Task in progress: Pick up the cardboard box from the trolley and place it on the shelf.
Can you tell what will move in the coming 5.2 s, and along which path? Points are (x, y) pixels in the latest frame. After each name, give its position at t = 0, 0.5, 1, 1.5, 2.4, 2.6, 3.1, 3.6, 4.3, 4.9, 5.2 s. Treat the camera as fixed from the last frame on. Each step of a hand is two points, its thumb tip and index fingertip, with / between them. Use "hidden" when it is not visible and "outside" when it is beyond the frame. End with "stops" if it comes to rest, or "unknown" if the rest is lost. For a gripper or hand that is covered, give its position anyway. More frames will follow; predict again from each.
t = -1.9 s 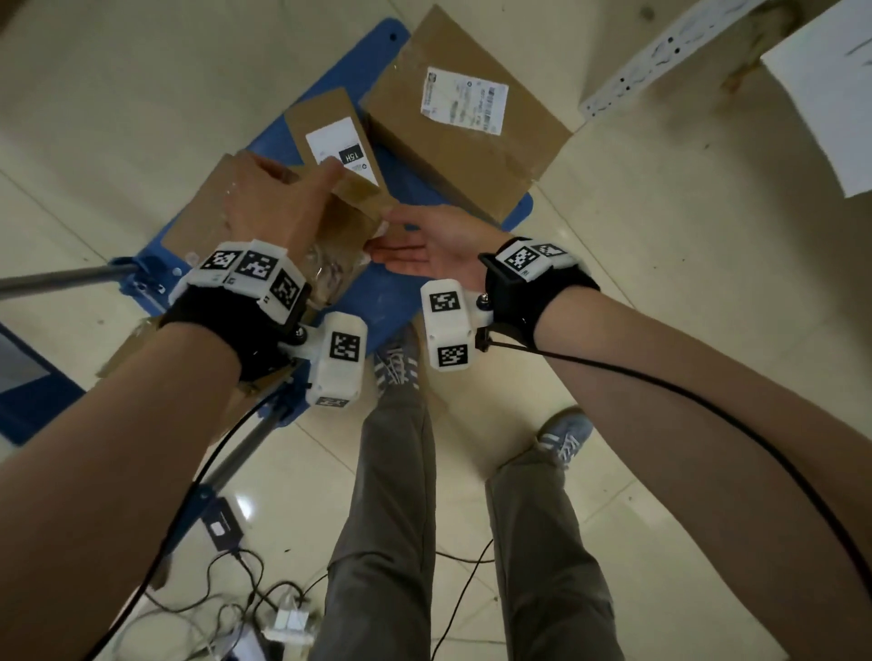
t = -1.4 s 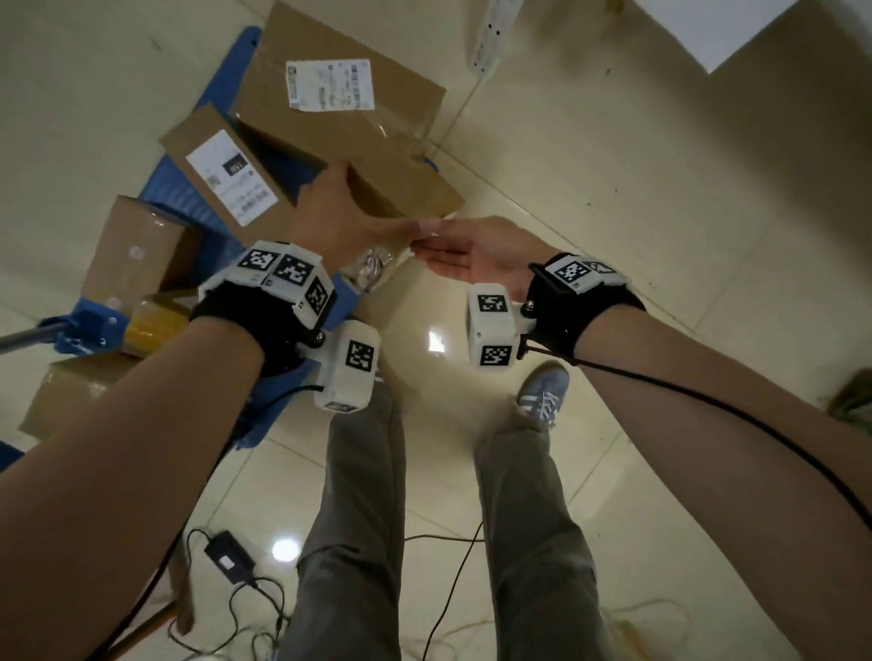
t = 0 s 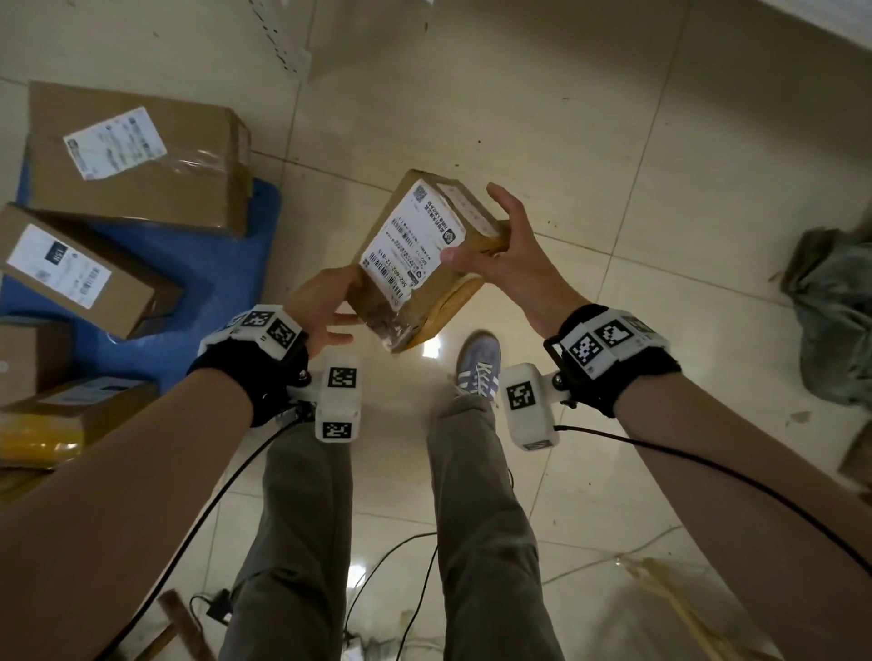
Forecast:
small cardboard box labeled 15-2: (422, 259) (421, 246) (409, 262) (440, 239) (455, 222) (475, 228) (646, 129) hidden hidden hidden hidden
left hand: (361, 279)/(370, 280) (401, 250)/(391, 223) (409, 299)/(371, 215) (424, 221)/(388, 215) (472, 298)/(372, 202) (485, 304)/(398, 194) (586, 272)/(491, 58) unknown
right hand: (436, 258)/(484, 188) (436, 290)/(462, 175) (425, 298)/(437, 181) (454, 232)/(465, 222) (491, 221)/(471, 233) (507, 213)/(487, 223) (734, 66)/(620, 79) unknown

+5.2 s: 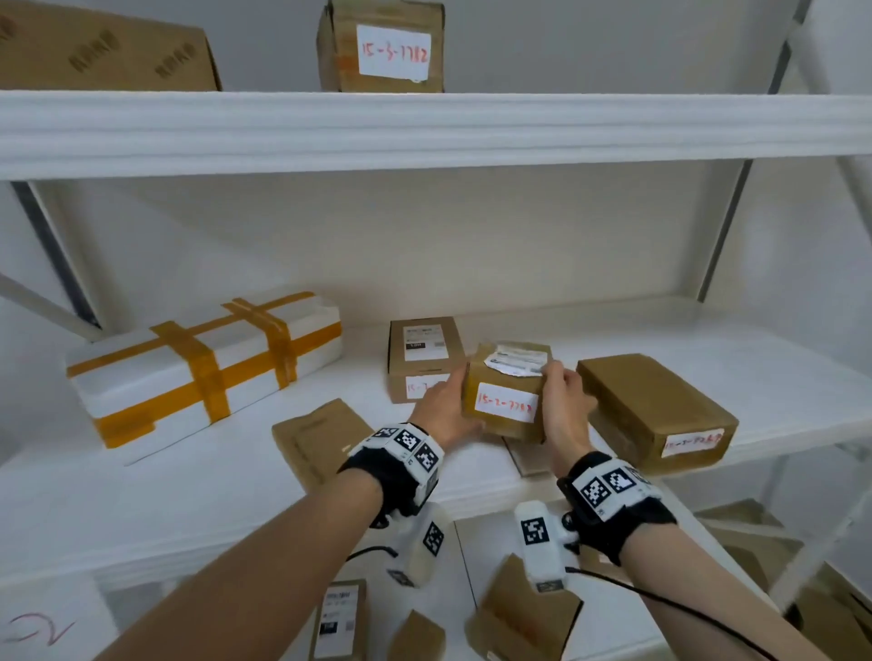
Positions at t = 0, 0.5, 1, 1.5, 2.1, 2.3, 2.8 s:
small cardboard box labeled 15-2: (508, 388) (509, 356) (508, 350) (469, 388) hidden hidden hidden
left hand: (482, 425)/(478, 357) (500, 400)/(478, 359) (474, 405)/(470, 396) (276, 503)/(258, 529) outside outside outside
right hand: (549, 358)/(544, 368) (539, 356)/(553, 356) (481, 373)/(477, 365) (280, 470)/(266, 479) outside outside outside

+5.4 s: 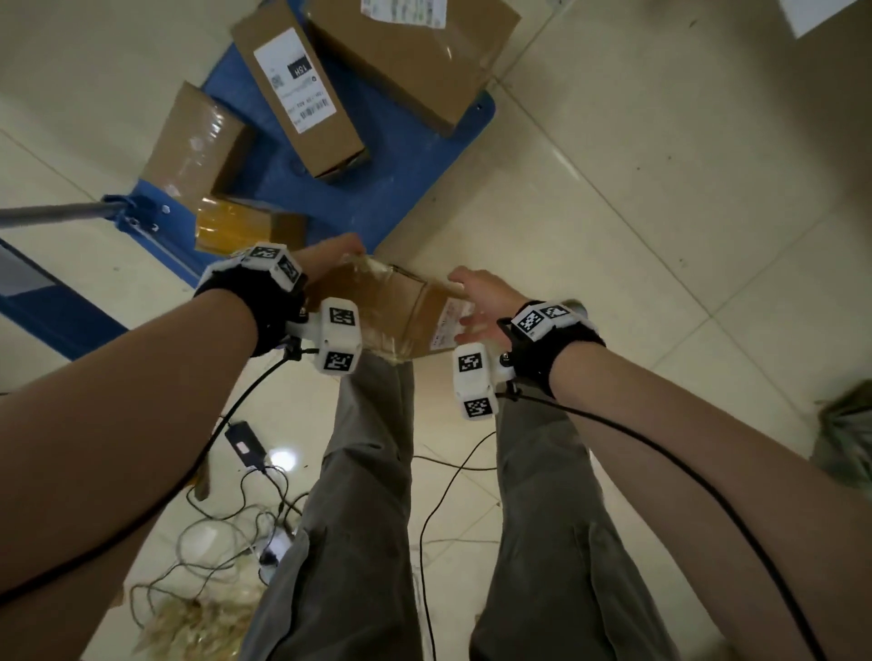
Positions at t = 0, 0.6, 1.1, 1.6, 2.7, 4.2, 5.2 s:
clear-taped cardboard box labeled 15-3: (388, 311) (625, 270) (672, 267) (686, 264) (805, 263) hidden hidden
left hand: (364, 269)/(363, 273) (490, 257)/(468, 261) (580, 177)/(565, 204) (610, 217)/(558, 210) (761, 205)/(716, 210) unknown
right hand: (446, 279)/(446, 289) (615, 240)/(620, 274) (592, 287)/(662, 246) (605, 309)/(641, 274) (804, 256)/(690, 298) unknown

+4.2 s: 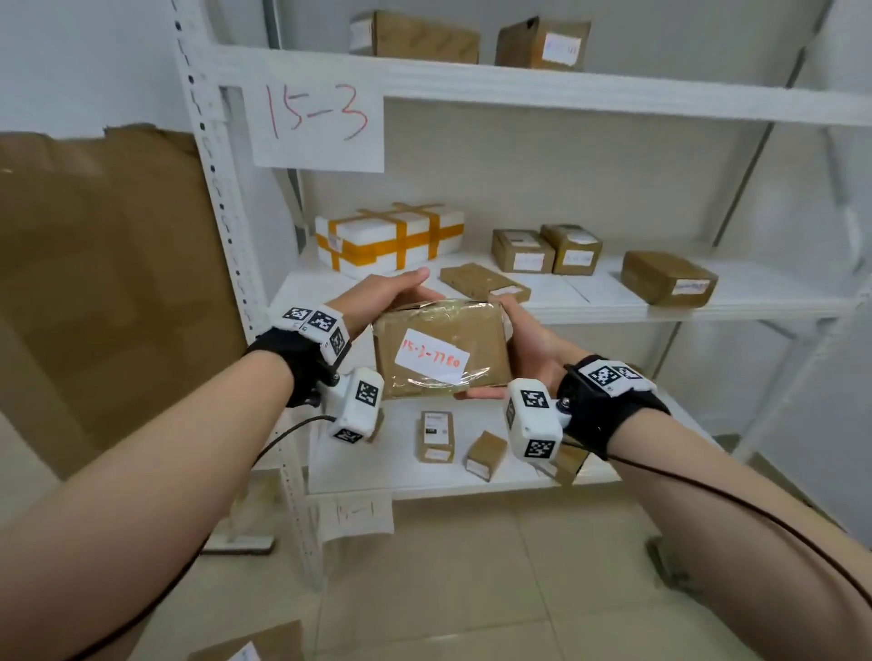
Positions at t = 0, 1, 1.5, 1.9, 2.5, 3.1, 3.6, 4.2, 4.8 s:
clear-taped cardboard box labeled 15-3: (441, 349) (642, 20) (655, 16) (657, 19) (646, 43) (631, 46) (631, 44) (631, 44) hidden
left hand: (428, 270)/(444, 305) outside (604, 20)/outside (620, 38)/(607, 10) (608, 65)/(610, 52) (613, 65)/(608, 61) (604, 34)/(604, 42) (415, 90)/(404, 130) (287, 379)/(282, 409)
right hand: (477, 300)/(453, 345) outside/(666, 34) outside/(679, 4) outside/(703, 24) (657, 56)/(697, 35) (643, 61)/(641, 68) (628, 54)/(623, 63) (435, 115)/(432, 126) (287, 378)/(294, 388)

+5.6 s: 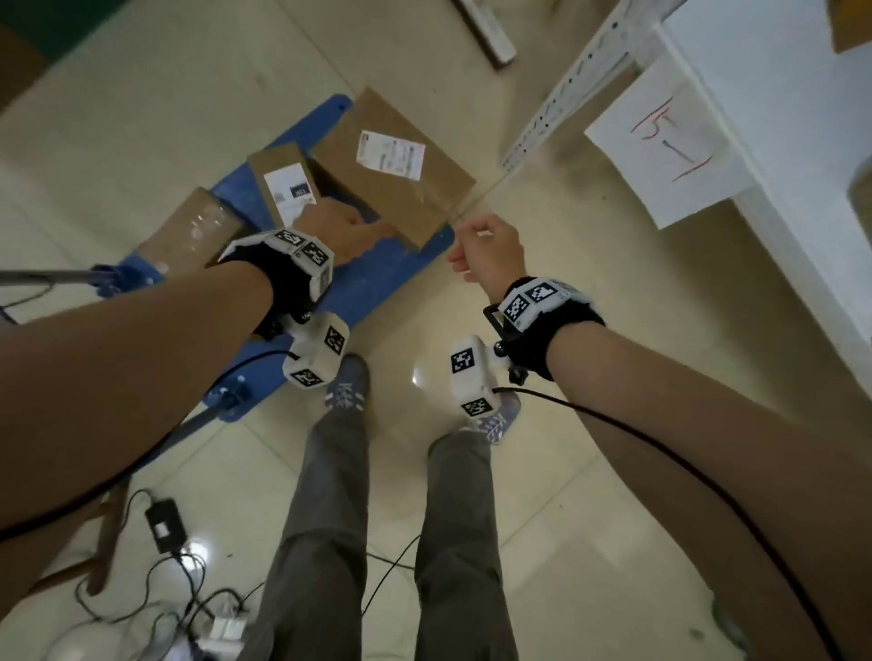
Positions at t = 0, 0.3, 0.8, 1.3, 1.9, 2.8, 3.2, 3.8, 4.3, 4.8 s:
cardboard box with yellow tape: (203, 313) (203, 313) (217, 309) (217, 323) (330, 326) (486, 362) (528, 380) (644, 391) outside outside
left hand: (393, 220)/(363, 255) (327, 258)/(313, 275) (210, 281)/(195, 273) (201, 287)/(196, 298) (327, 314)/(325, 323) (453, 384)/(443, 317) (513, 368)/(489, 334) (606, 337)/(595, 329) outside/(843, 336) outside
right hand: (462, 232)/(458, 235) (396, 271)/(394, 271) (270, 298)/(282, 302) (244, 301)/(249, 309) (362, 308)/(365, 333) (478, 386)/(518, 343) (510, 400)/(554, 360) (612, 383)/(664, 362) outside/(835, 396) outside

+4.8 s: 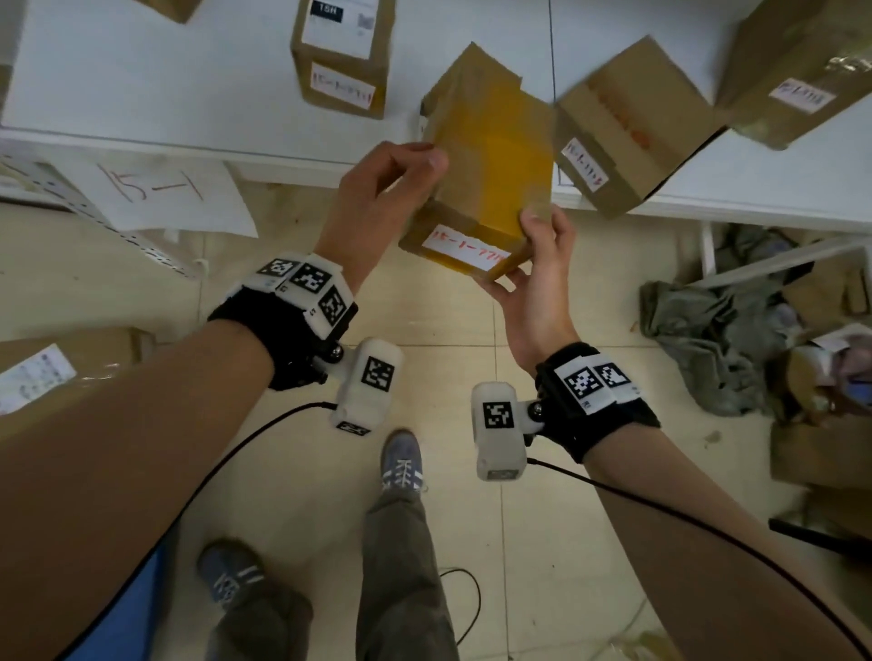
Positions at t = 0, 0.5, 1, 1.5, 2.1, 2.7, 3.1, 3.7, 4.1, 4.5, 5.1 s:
cardboard box with yellow tape: (485, 177) (618, 117) (581, 82) (510, 76) (510, 57) hidden hidden hidden hidden hidden hidden
tiny plain cardboard box: (461, 75) (491, 96) (439, 57) (420, 57) (422, 59) hidden hidden hidden hidden hidden hidden
long narrow cardboard box with 15H label: outside outside outside outside outside outside outside outside outside outside (51, 541)
left hand: (434, 155)/(439, 174) (498, 148)/(506, 89) (461, 138)/(477, 70) (445, 134)/(450, 68) (441, 149)/(431, 61) (283, 287)/(283, 263) (165, 442)/(155, 419) (35, 540)/(18, 533) outside outside (61, 557)/(20, 592)
right hand: (524, 218)/(530, 213) (645, 178)/(630, 179) (604, 132)/(607, 129) (531, 95)/(536, 131) (482, 108)/(485, 101) (344, 263)/(340, 265) (239, 378)/(244, 377) (101, 463)/(111, 463) (28, 513)/(49, 493) (23, 520)/(54, 495) (31, 546)/(69, 542)

